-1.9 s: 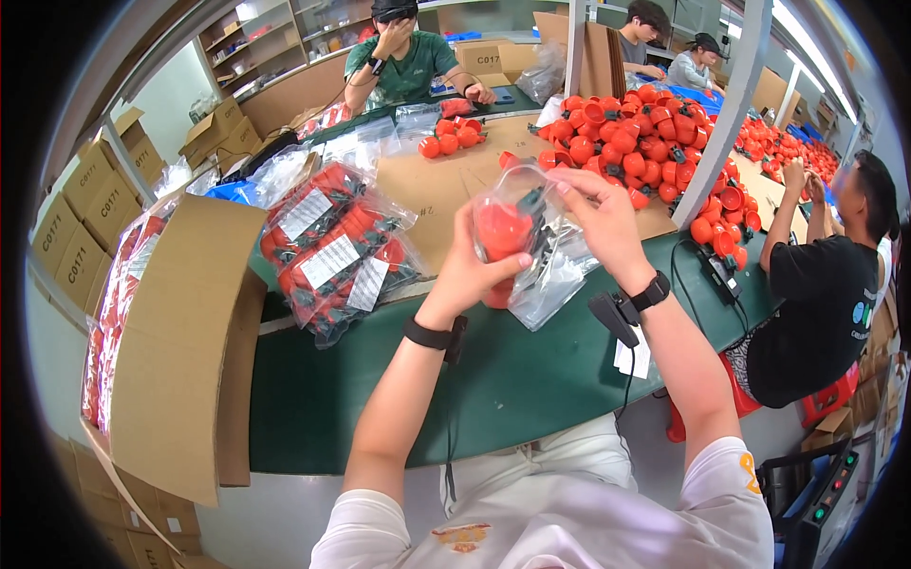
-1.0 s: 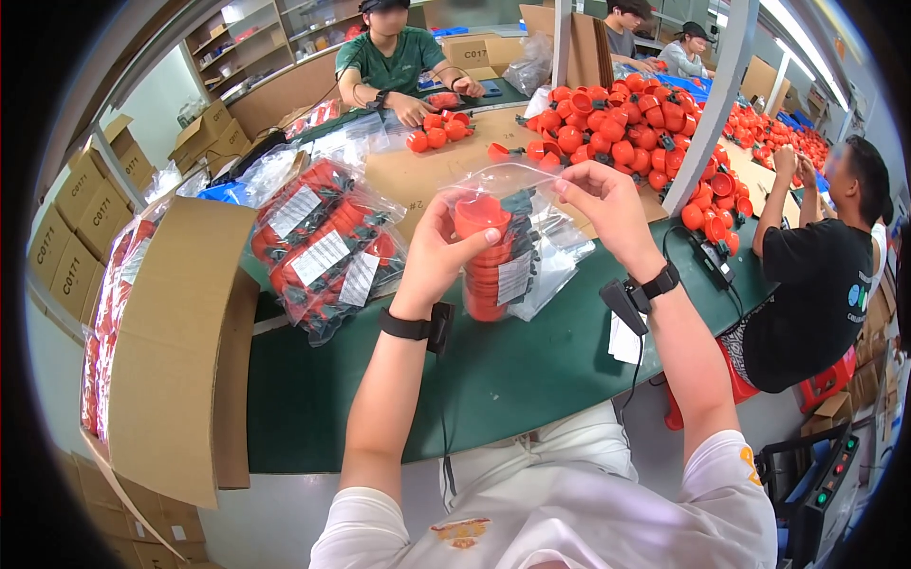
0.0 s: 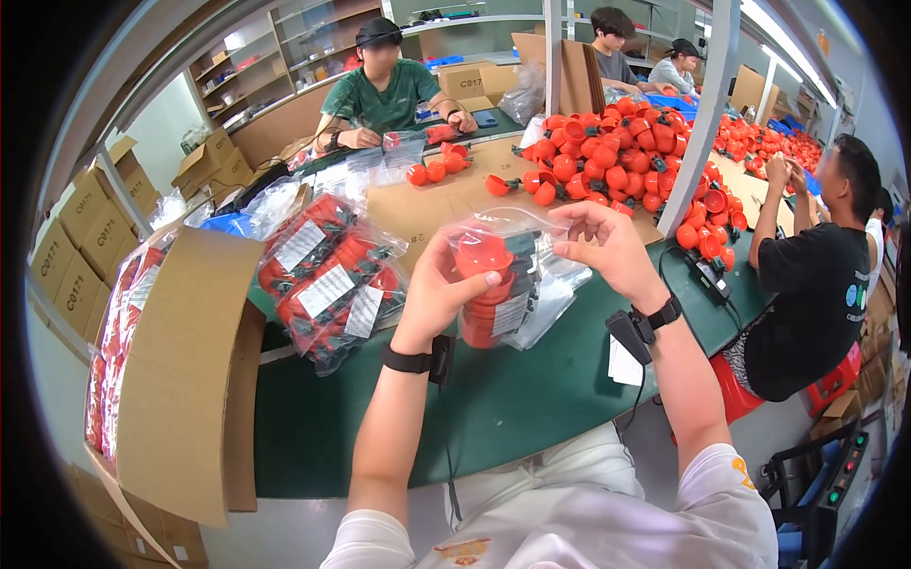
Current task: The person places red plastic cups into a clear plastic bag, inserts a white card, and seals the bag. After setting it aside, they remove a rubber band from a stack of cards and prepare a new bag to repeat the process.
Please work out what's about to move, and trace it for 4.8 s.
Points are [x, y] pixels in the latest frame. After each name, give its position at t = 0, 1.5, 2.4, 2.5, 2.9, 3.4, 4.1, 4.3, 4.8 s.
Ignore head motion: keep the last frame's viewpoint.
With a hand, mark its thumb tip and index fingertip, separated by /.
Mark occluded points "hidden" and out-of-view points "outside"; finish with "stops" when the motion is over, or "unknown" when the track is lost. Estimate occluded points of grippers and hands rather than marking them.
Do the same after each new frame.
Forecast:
clear zip bag filled with red cups: [495, 280] [508, 283] [526, 307] [528, 308] [530, 311] [532, 316] [528, 320] stops
left hand: [498, 275]/[480, 224] [514, 291]/[492, 229] [479, 272]/[476, 257] [475, 265]/[475, 258] [481, 273]/[477, 267] [506, 297]/[505, 276] [512, 301]/[513, 280] [515, 295]/[512, 284] [523, 298]/[521, 289]
right hand: [557, 241]/[553, 223] [560, 251]/[564, 234] [555, 268]/[558, 257] [557, 266]/[559, 255] [576, 275]/[575, 266] [569, 284]/[567, 278] [566, 289]/[568, 280] stops

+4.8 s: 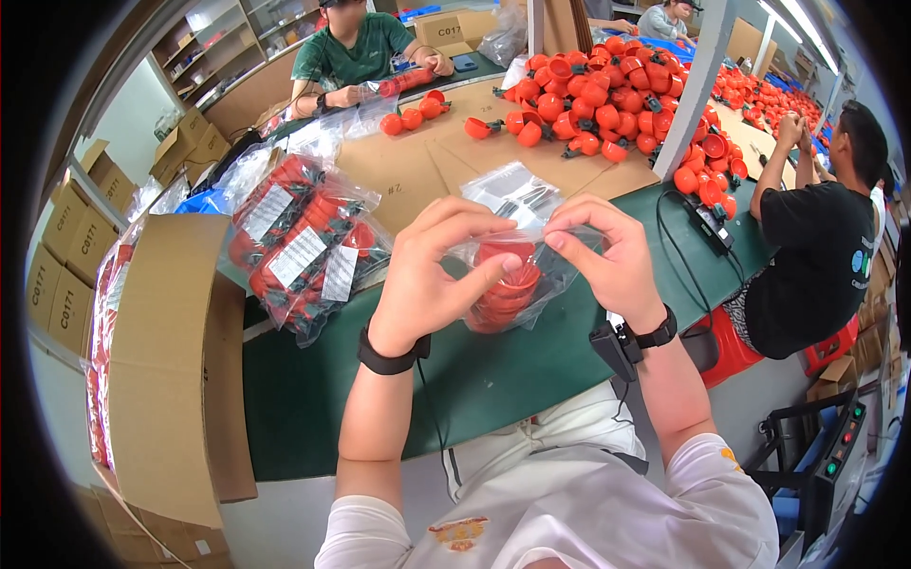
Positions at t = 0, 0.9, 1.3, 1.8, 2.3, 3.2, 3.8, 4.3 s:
clear zip bag filled with red cups: [512, 279] [500, 272] [487, 257] [454, 278] [415, 315] [298, 224] [289, 206] [294, 215]
left hand: [505, 250]/[503, 239] [448, 240]/[438, 231] [435, 228]/[427, 185] [454, 273]/[441, 246] [409, 312]/[392, 286] [300, 276]/[279, 216] [295, 253]/[266, 212] [484, 370]/[479, 365]
right hand: [549, 241]/[552, 233] [577, 230]/[580, 228] [533, 165]/[533, 174] [510, 162]/[495, 166] [603, 152]/[587, 154] [600, 169]/[590, 178] [606, 172]/[595, 181] [596, 172]/[583, 182]

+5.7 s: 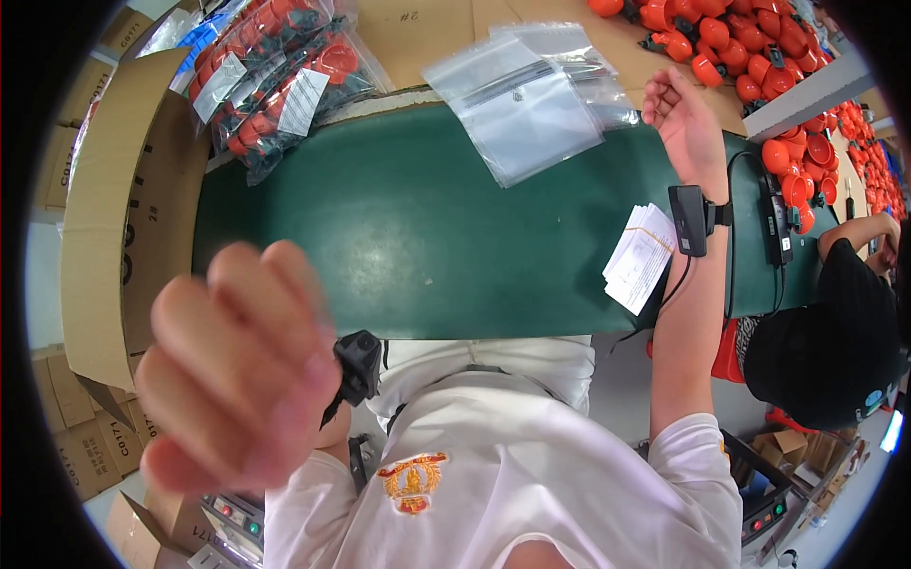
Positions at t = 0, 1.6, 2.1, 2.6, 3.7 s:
left hand: [170, 501]/[273, 493] [605, 293]/[623, 242] [630, 289]/[634, 231] [629, 283]/[626, 226] [615, 306]/[630, 234]
right hand: [676, 74]/[653, 77] [613, 295]/[657, 199] [654, 249]/[663, 201] [647, 224]/[650, 207] [655, 218]/[653, 203]

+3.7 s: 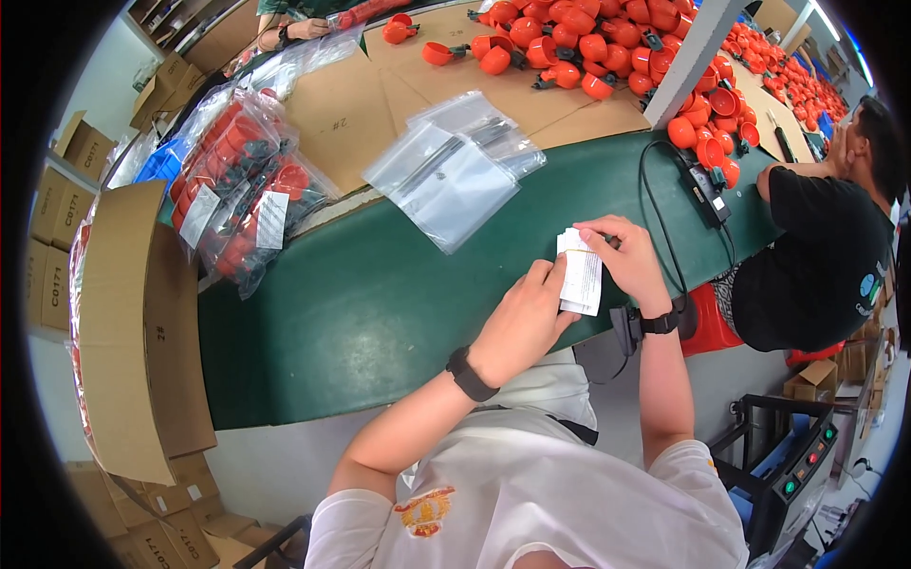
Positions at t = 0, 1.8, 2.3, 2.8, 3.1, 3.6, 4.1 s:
rubber-banded stack of white cards: [579, 270] [584, 252] [585, 254] [586, 250] stops
left hand: [574, 319]/[565, 255] [579, 297]/[586, 265] [570, 296]/[579, 270] [565, 280]/[577, 260] stops
right hand: [586, 233]/[581, 222] [602, 256]/[606, 253] [601, 252]/[602, 250] [598, 250]/[601, 248] stops

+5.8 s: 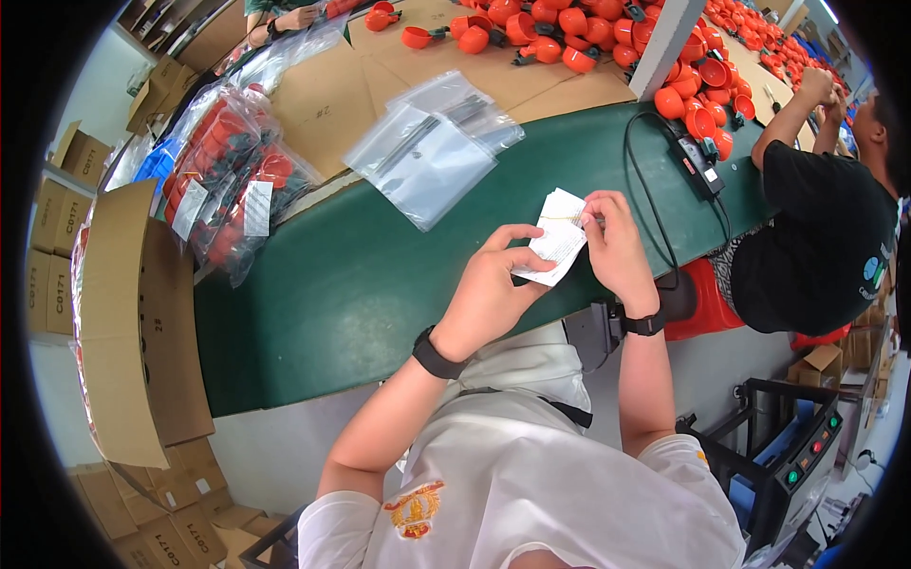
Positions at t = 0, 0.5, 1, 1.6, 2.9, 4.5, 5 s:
rubber-banded stack of white cards: [558, 228] [554, 231] [549, 238] [588, 140] stops
thin stack of loose white cards: [547, 256] [527, 295] [484, 287] [437, 244] [555, 184] stops
left hand: [542, 284]/[551, 265] [511, 310]/[521, 289] [464, 306]/[468, 284] [417, 276]/[428, 252] [309, 205]/[302, 164] [334, 132]/[348, 121] [332, 129]/[346, 118]
right hand: [588, 214]/[590, 213] [588, 219]/[587, 210] [582, 241]/[556, 213] [515, 194]/[495, 236] [450, 199]/[451, 177] [433, 206]/[417, 194] [428, 179]/[417, 170]

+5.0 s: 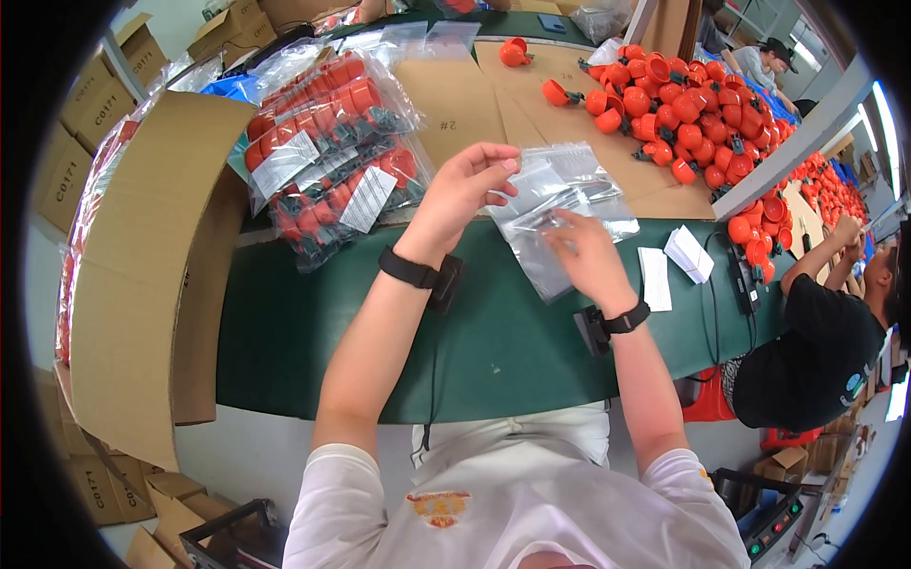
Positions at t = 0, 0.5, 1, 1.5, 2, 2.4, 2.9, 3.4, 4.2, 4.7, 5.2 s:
empty clear zip bag: [548, 223] [596, 130] [540, 148] [552, 188] [557, 165] [558, 162] [549, 161] [554, 170] [565, 169] [570, 163] [562, 166]
left hand: [511, 162]/[518, 156] [522, 177]/[518, 175] [459, 137]/[489, 132] [487, 193]/[494, 204] [492, 191]/[497, 173] [547, 208]/[526, 212] [534, 199]/[527, 210] [542, 214]/[530, 223] [541, 200]/[550, 239] [518, 202]/[513, 214] [492, 188]/[479, 194]
right hand: [554, 239]/[545, 227] [628, 103]/[611, 101] [622, 130]/[583, 122] [595, 175]/[551, 125] [588, 175]/[583, 184] [557, 184]/[561, 180] [548, 201]/[549, 193] [548, 212]/[560, 212] [549, 197]/[554, 219] [560, 207]/[578, 217] [587, 200]/[616, 207]

